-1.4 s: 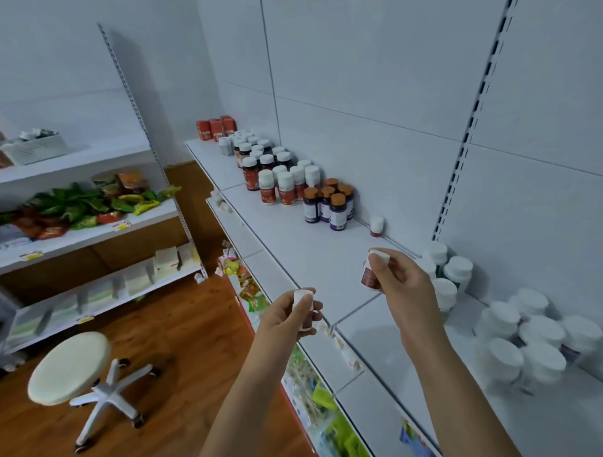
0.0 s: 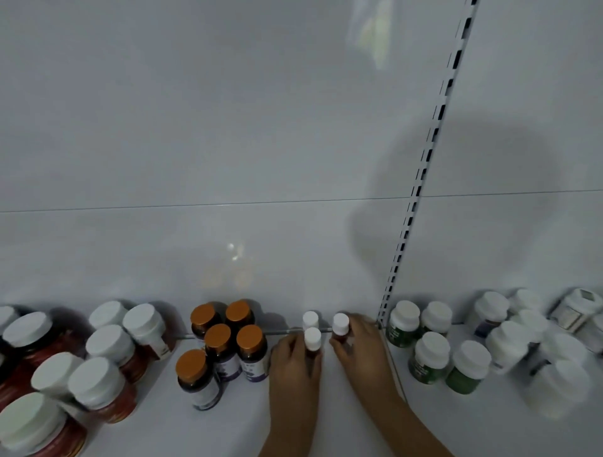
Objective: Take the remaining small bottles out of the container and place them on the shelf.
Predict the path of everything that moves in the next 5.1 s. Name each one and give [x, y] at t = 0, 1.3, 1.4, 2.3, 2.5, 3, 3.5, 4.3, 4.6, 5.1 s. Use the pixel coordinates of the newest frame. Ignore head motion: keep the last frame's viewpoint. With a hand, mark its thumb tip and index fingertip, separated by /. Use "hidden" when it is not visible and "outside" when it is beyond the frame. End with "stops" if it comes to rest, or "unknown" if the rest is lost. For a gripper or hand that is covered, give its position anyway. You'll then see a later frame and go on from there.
left hand: [316, 359]/[308, 343] outside outside outside outside outside outside outside outside outside
right hand: [334, 342]/[337, 320] outside outside outside outside outside outside outside outside outside

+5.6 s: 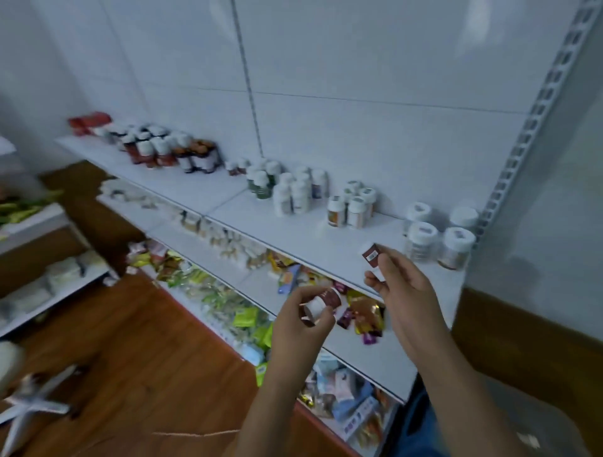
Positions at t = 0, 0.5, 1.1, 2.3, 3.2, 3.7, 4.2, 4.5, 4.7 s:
small white bottle with dark red label: [321, 304] [206, 246] [184, 193] [223, 175] stops
small white bottle with dark red label: [376, 260] [247, 201] [215, 171] [236, 170] stops
left hand: [330, 308]/[331, 294] [214, 246]/[208, 236] [191, 197]/[186, 191] [219, 183]/[224, 179] [209, 209]/[221, 207] [242, 330]/[271, 327] [372, 441]/[402, 433] [475, 442]/[489, 434] [512, 439]/[519, 432]
right hand: [380, 257]/[369, 250] [252, 197]/[244, 195] [213, 173]/[215, 168] [232, 173]/[248, 173] [220, 189]/[241, 191] [286, 312]/[323, 313] outside outside outside

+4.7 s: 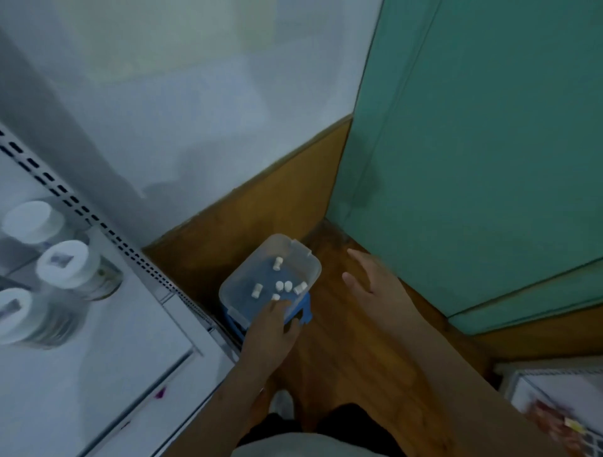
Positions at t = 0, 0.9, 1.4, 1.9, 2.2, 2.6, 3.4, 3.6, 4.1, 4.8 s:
small white bottle with dark red label: hidden [269, 301] [264, 304] [260, 307] [258, 304] [245, 267] outside hidden hidden hidden
small white bottle with yellow label: [275, 298] [275, 298] [275, 298] [273, 296] [269, 289] [263, 241] outside hidden hidden hidden
left hand: [296, 318]/[292, 305] [277, 300]/[270, 301] [272, 309]/[266, 310] [266, 306]/[261, 305] [263, 302]/[257, 302] [251, 265]/[244, 263] outside unknown
right hand: [343, 272]/[349, 247] [288, 270]/[279, 264] [294, 302]/[282, 297] [284, 298]/[278, 291] [274, 290]/[270, 287] [264, 245]/[260, 240] outside unknown

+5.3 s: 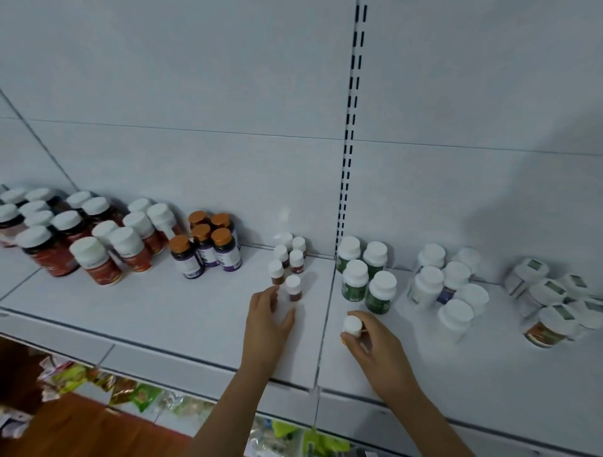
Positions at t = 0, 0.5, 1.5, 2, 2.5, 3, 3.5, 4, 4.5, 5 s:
small white bottle with yellow label: [352, 328] [168, 314] outside outside outside outside outside hidden hidden hidden
left hand: [292, 311]/[282, 290] [161, 374]/[158, 345] outside outside outside outside outside outside outside outside
right hand: [342, 334]/[345, 319] [168, 320]/[169, 305] outside outside outside outside outside outside outside unknown

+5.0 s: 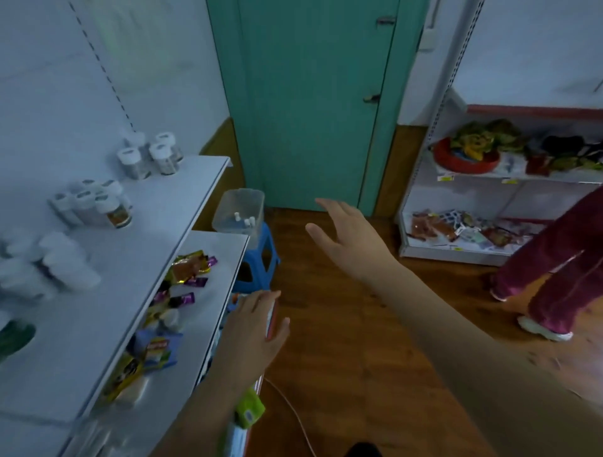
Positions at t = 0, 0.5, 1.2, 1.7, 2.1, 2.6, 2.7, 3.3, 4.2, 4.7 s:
small white bottle: hidden hidden [254, 233] [254, 233] [254, 233] [254, 233] [254, 235] [239, 209] [252, 116] [305, 158]
small white bottle with yellow label and barcode: hidden hidden [253, 219] [253, 219] [253, 219] [253, 219] [253, 221] [237, 193] [229, 98] [251, 137]
left hand: [288, 318]/[280, 293] [309, 188]/[295, 188] [256, 166]/[249, 165] [244, 178]/[239, 194] [245, 207]/[239, 214] [256, 228]/[249, 237] [256, 230]/[250, 239] [242, 207]/[237, 209] [254, 116]/[248, 116] [298, 152]/[296, 163]
right hand: [308, 222]/[319, 194] [318, 137]/[319, 127] [264, 115]/[261, 110] [238, 143]/[234, 143] [241, 184]/[235, 187] [255, 219]/[253, 218] [255, 222]/[253, 221] [239, 192]/[234, 195] [235, 100]/[225, 96] [258, 130]/[242, 134]

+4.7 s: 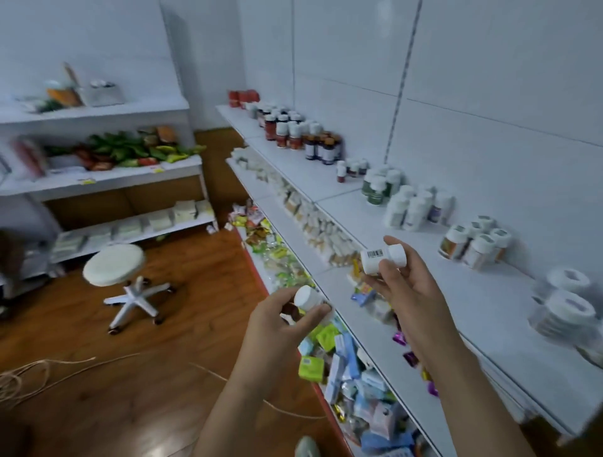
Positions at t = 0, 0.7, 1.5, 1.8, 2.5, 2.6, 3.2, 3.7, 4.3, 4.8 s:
small white bottle: [312, 303] [247, 184] [193, 130] [198, 128] [220, 107] [224, 107] [247, 105] [252, 106] stops
small white bottle with yellow label and barcode: [383, 258] [288, 156] [221, 107] [222, 106] [236, 96] [240, 98] [259, 103] [261, 106] stops
left hand: [329, 305]/[321, 300] [254, 183]/[253, 182] [198, 129]/[198, 129] [201, 127]/[201, 127] [222, 107]/[224, 106] [226, 107]/[228, 107] [247, 107]/[250, 106] [252, 109]/[255, 106] [245, 117]/[249, 114] [225, 120]/[233, 121]
right hand: [383, 261]/[380, 238] [287, 154]/[288, 146] [220, 107]/[221, 99] [221, 106]/[222, 99] [235, 94]/[238, 91] [239, 96]/[243, 93] [257, 100]/[260, 105] [261, 106]/[261, 104] [252, 113]/[259, 112] [233, 105]/[242, 107]

